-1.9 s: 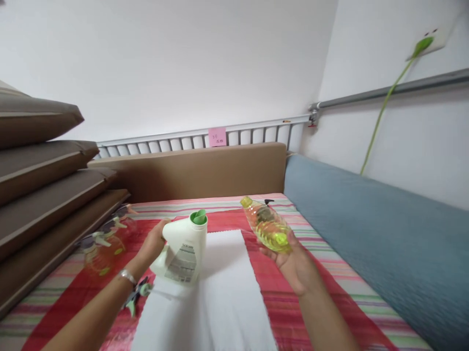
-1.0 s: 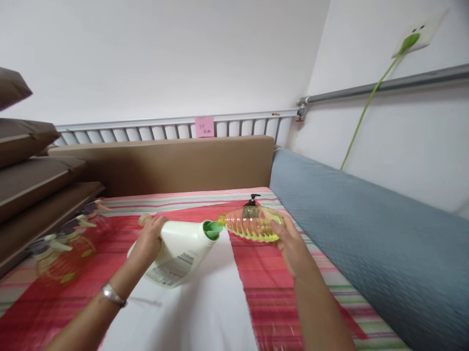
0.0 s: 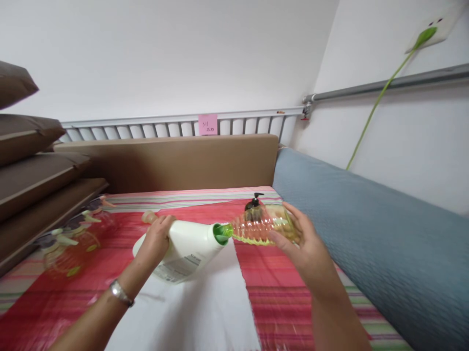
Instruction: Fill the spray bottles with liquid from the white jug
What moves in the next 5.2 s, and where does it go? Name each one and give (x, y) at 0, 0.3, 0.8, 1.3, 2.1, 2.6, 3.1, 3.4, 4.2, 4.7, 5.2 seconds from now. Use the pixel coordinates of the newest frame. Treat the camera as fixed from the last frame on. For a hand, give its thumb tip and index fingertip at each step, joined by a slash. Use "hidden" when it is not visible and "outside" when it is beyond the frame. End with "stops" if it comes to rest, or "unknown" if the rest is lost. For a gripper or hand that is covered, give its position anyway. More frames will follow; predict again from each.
white jug with green spout: (183, 250) (184, 250) (184, 252) (184, 252) (158, 250) (146, 251) stops
ribbed yellow spray bottle: (264, 226) (264, 227) (258, 231) (264, 231) (261, 223) (240, 235) (220, 263) (197, 297) (170, 313) (175, 308) (175, 305)
grey trigger spray head with tube: (108, 299) (108, 299) (108, 299) (108, 299) (108, 299) (108, 299) (114, 292) (106, 314) (41, 273) (54, 278) (100, 288)
left hand: (166, 233)/(178, 226) (167, 234)/(179, 226) (167, 235)/(180, 226) (167, 235)/(179, 226) (148, 231)/(150, 227) (137, 234)/(138, 229) (121, 283)/(119, 282) (128, 284)/(122, 296) (73, 272)/(64, 272) (84, 270)/(79, 268) (126, 283)/(124, 275)
right hand: (271, 230)/(282, 204) (266, 237)/(280, 205) (261, 248)/(272, 212) (273, 242)/(283, 210) (278, 222)/(269, 214) (254, 233)/(245, 226) (236, 258)/(224, 251) (216, 285)/(207, 275) (189, 311)/(192, 297) (193, 304)/(193, 291) (193, 302)/(189, 290)

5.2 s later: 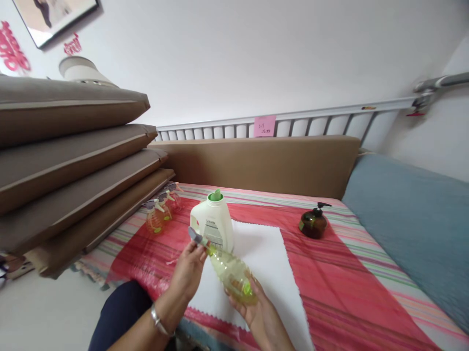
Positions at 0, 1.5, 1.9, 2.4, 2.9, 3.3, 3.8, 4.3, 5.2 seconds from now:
left hand: (203, 243)/(201, 237) (213, 250)/(211, 237) (212, 250)/(211, 237) (212, 251)/(211, 239) (213, 252)/(212, 240) (214, 250)/(213, 239) (213, 249)/(212, 236) stops
right hand: (251, 277)/(244, 270) (251, 281)/(243, 271) (251, 281)/(243, 268) (248, 285)/(249, 265) (257, 274)/(230, 287) (255, 281)/(236, 277) (258, 274)/(229, 287) (258, 271)/(238, 272) (260, 273)/(232, 280)

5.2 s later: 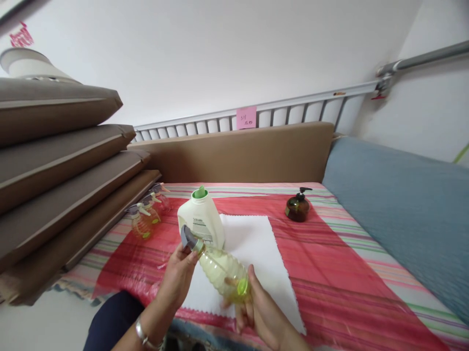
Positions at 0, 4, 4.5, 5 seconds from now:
ribbed yellow spray bottle: (224, 273) (141, 244) stops
grey trigger spray head with tube: (191, 239) (132, 225) stops
dark green bottle: (297, 208) (297, 209) (270, 238) (204, 308)
black pump head with tube: (302, 191) (305, 194) (275, 221) (208, 281)
right hand: (249, 264)/(223, 276) (291, 197)/(297, 197) unknown

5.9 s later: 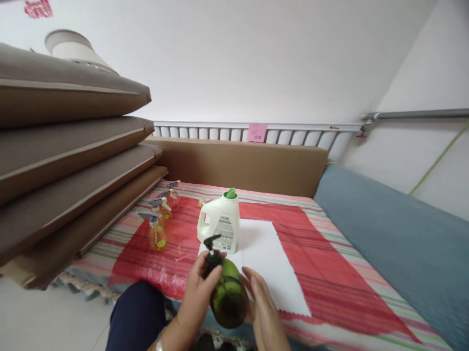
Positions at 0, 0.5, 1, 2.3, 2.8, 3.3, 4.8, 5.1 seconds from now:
dark green bottle: (228, 294) (229, 295) (231, 291) (229, 293) (231, 291) (231, 293) (259, 199) (260, 205)
black pump head with tube: (212, 248) (209, 245) (208, 246) (207, 246) (180, 239) (180, 245) (156, 253) (177, 223)
left hand: (223, 268)/(223, 255) (214, 259)/(219, 249) (219, 259)/(214, 243) (216, 260)/(211, 242) (194, 241)/(188, 227) (190, 244)/(182, 228) (160, 256)/(158, 253) (190, 221)/(186, 223)
right hand: (253, 278)/(241, 270) (249, 282)/(226, 281) (254, 285)/(234, 274) (251, 288)/(233, 276) (252, 285)/(233, 279) (253, 285)/(234, 280) (272, 191)/(265, 193) (273, 197)/(265, 199)

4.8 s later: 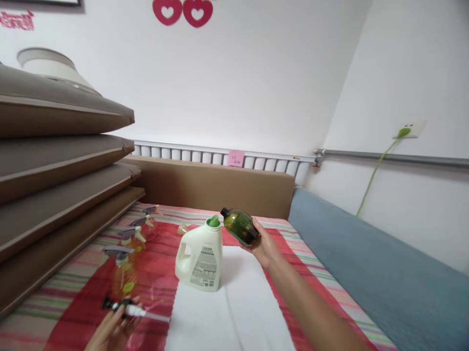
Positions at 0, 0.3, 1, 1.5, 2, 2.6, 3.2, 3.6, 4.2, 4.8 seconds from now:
white jug with green spout: (203, 255) (203, 255) (212, 255) (228, 256) (228, 257) (229, 257) (228, 257) (228, 259) (228, 259) (224, 258)
dark green bottle: (241, 227) (243, 234) (267, 239) (294, 242) (291, 242) (292, 239) (290, 235) (285, 233) (272, 227) (263, 223)
black pump head with tube: (119, 306) (152, 260) (191, 237) (211, 235) (213, 235) (213, 236) (213, 236) (214, 237) (213, 237) (208, 238)
left hand: (125, 310)/(122, 305) (168, 256)/(163, 260) (193, 243)/(195, 237) (210, 238)/(214, 236) (212, 238)/(215, 235) (212, 239)/(216, 236) (212, 240)/(217, 236) (213, 239)/(217, 236) (212, 241)/(217, 236) (208, 241)/(212, 237)
right hand: (253, 219)/(246, 220) (254, 226)/(247, 227) (281, 232)/(271, 231) (309, 235)/(301, 236) (302, 233)/(297, 235) (299, 230)/(296, 228) (292, 226)/(293, 221) (284, 228)/(288, 215) (267, 235)/(263, 211) (263, 232)/(257, 207)

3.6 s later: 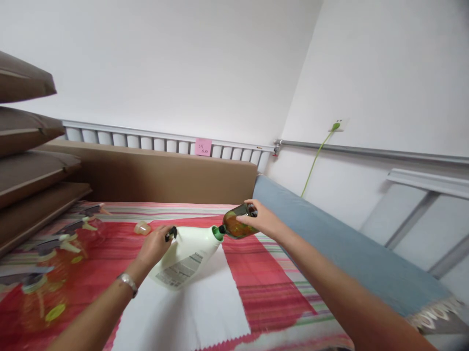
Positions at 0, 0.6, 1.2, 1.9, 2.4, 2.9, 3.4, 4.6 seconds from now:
white jug with green spout: (184, 255) (183, 256) (179, 256) (161, 255) stops
dark green bottle: (239, 222) (225, 218) (215, 215) (219, 248) (213, 283) (172, 324) (165, 320) (138, 299)
black pump head with tube: (171, 234) (170, 235) (164, 236) (132, 243) (123, 244) (71, 265) (129, 286) (132, 281)
left hand: (169, 237)/(174, 232) (168, 238)/(174, 232) (163, 240)/(168, 234) (141, 246)/(140, 245) (136, 244)/(133, 236) (106, 247)/(98, 238) (151, 275)/(152, 261) (146, 302)/(135, 275)
right hand: (237, 217)/(243, 204) (220, 227)/(218, 202) (215, 225)/(211, 199) (229, 241)/(221, 242) (226, 273)/(216, 276) (190, 302)/(173, 311) (188, 297)/(167, 303) (185, 323)/(171, 337)

